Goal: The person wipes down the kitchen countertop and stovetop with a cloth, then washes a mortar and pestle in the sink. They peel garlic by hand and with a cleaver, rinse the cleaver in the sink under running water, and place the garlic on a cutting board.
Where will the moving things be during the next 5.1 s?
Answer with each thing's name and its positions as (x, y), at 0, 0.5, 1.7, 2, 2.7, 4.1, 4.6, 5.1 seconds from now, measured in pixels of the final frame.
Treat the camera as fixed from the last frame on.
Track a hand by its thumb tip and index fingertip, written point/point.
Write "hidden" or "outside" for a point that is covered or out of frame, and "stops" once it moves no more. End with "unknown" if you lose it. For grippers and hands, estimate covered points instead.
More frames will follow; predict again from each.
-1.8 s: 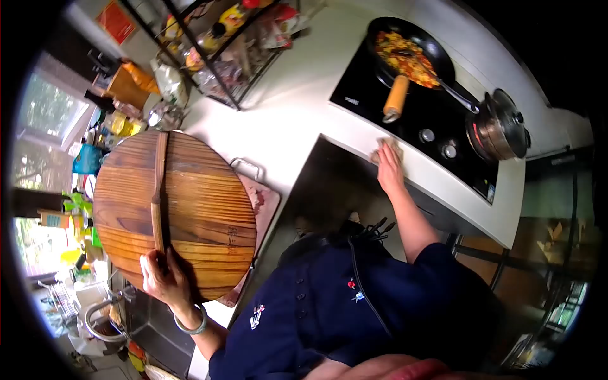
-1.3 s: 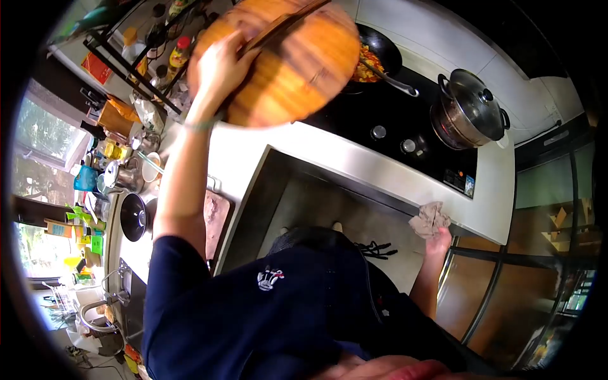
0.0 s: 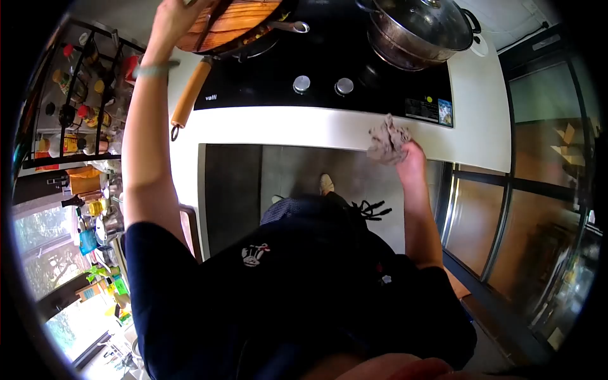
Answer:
brown cleaning cloth: (389, 142) (268, 123) (485, 144) (514, 141) (477, 116) (474, 47) (426, 5) outside
white round disc with black knob: (479, 45) (479, 45) (479, 45) (479, 45) (479, 45) (477, 65) (490, 90) (490, 90)
left hand: outside (198, 220)/(196, 213) (482, 172)/(486, 147) (511, 157)/(514, 141) (481, 145)/(478, 125) (491, 74)/(492, 55) (472, 62)/(462, 43) (475, 66)/(464, 49)
right hand: (404, 146)/(399, 133) (266, 136)/(256, 121) (469, 162)/(474, 147) (497, 148)/(508, 137) (468, 135)/(469, 118) (478, 47)/(473, 42) (421, 11)/(413, 4) (388, 0)/outside

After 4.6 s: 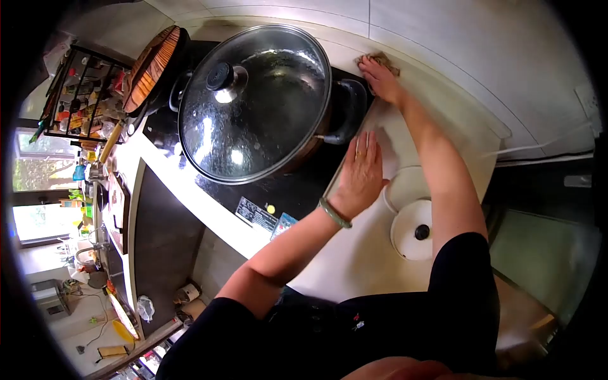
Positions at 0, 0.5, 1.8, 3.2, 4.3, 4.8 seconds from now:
brown cleaning cloth: (382, 65) (320, 39) (350, 69) (228, 164) (228, 107) (222, 81)
left hand: (387, 181)/(378, 144) (388, 189)/(383, 156) (333, 261)/(335, 239) (218, 274)/(214, 259) (159, 234)/(152, 221) (151, 223)/(147, 212)
right hand: (363, 75)/(359, 63) (318, 56)/(305, 48) (334, 95)/(328, 88) (228, 180)/(224, 160) (211, 106)/(225, 89) (213, 84)/(215, 77)

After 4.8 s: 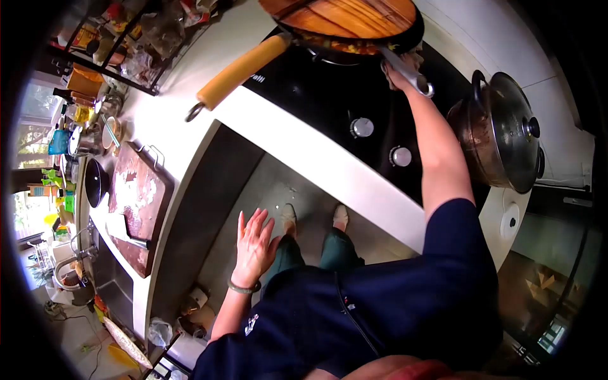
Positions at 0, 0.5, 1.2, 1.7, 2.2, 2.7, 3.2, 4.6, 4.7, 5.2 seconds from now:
brown cleaning cloth: (403, 65) (245, 70) (364, 183) (316, 85) (314, 160) (445, 251) (481, 282) (124, 291) (114, 274) (88, 205)
left hand: (277, 238)/(272, 221) (258, 204)/(256, 183) (345, 231)/(357, 196) (270, 216)/(267, 189) (297, 212)/(302, 186) (319, 240)/(324, 217) (252, 285)/(240, 273) (182, 358)/(178, 356) (174, 354)/(171, 351) (141, 338)/(137, 334)
right hand: (388, 61)/(387, 53) (261, 89)/(259, 68) (366, 188)/(361, 177) (309, 84)/(326, 67) (307, 169)/(305, 145) (430, 245)/(435, 236) (471, 278)/(479, 273) (135, 283)/(126, 273) (123, 267)/(117, 256) (95, 195)/(92, 184)

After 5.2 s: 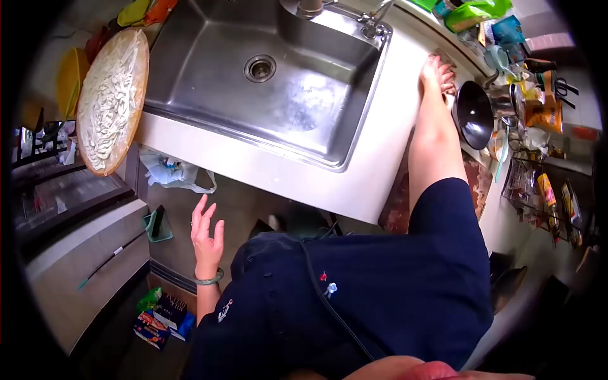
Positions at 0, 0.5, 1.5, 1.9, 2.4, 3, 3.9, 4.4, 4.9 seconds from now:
brown cleaning cloth: (443, 72) (371, 122) (224, 112) (169, 126) (237, 91) outside outside stops
left hand: (221, 222)/(215, 206) (240, 187)/(242, 168) (150, 195)/(146, 182) (159, 195)/(156, 181) (154, 206)/(150, 196) (200, 174)/(198, 157) unknown
right hand: (427, 57)/(438, 54) (358, 140)/(359, 122) (212, 122)/(216, 116) (168, 144)/(158, 133) (225, 80)/(229, 81) unknown

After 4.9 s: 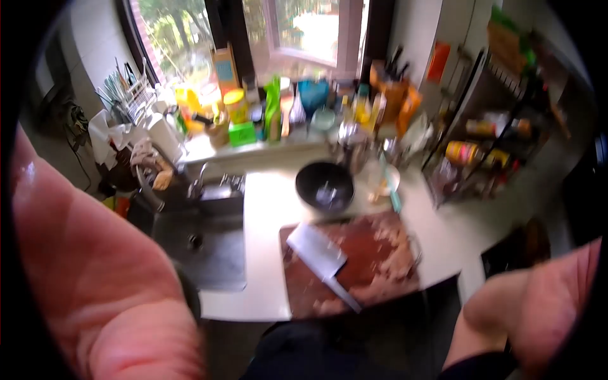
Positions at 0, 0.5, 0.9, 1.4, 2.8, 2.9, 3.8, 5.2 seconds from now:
black bowl: (325, 186) (326, 187) (296, 174) (291, 175) stops
green plastic box: (241, 134) (241, 134) (241, 134) (235, 136) (224, 145) (224, 145) (224, 145) (248, 207)
tan mortar: (218, 134) (218, 134) (218, 134) (218, 134) (216, 129) (215, 129) (218, 222) (216, 256)
dark stone pestle: (202, 120) (202, 120) (202, 120) (202, 120) (203, 119) (203, 119) (197, 219) (174, 258)

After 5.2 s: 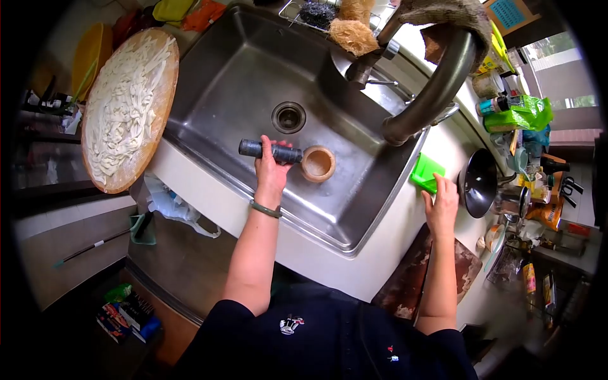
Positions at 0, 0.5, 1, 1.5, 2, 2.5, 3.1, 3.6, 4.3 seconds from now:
brown cleaning cloth: (442, 13) (442, 13) (442, 13) (442, 13) (442, 13) (471, 110) (439, 48) (436, 71) (447, 84)
green plastic box: (427, 173) (470, 80) (468, 111) (436, 181) (419, 193) stops
dark stone pestle: (270, 151) (271, 154) (271, 154) (275, 156) (278, 157) (288, 160) (292, 159) stops
left hand: (262, 136)/(274, 141) (266, 140)/(273, 144) (267, 141)/(272, 145) (274, 141)/(277, 145) (280, 143)/(281, 146) (291, 146)/(292, 151) (290, 148)/(295, 154) stops
right hand: (428, 190)/(436, 178) (482, 90)/(481, 86) (482, 117)/(482, 114) (438, 197)/(436, 192) (484, 62)/(503, 15) (507, 113)/(494, 97) (423, 49)/(439, 44) (441, 77)/(447, 61) (452, 92)/(454, 74)

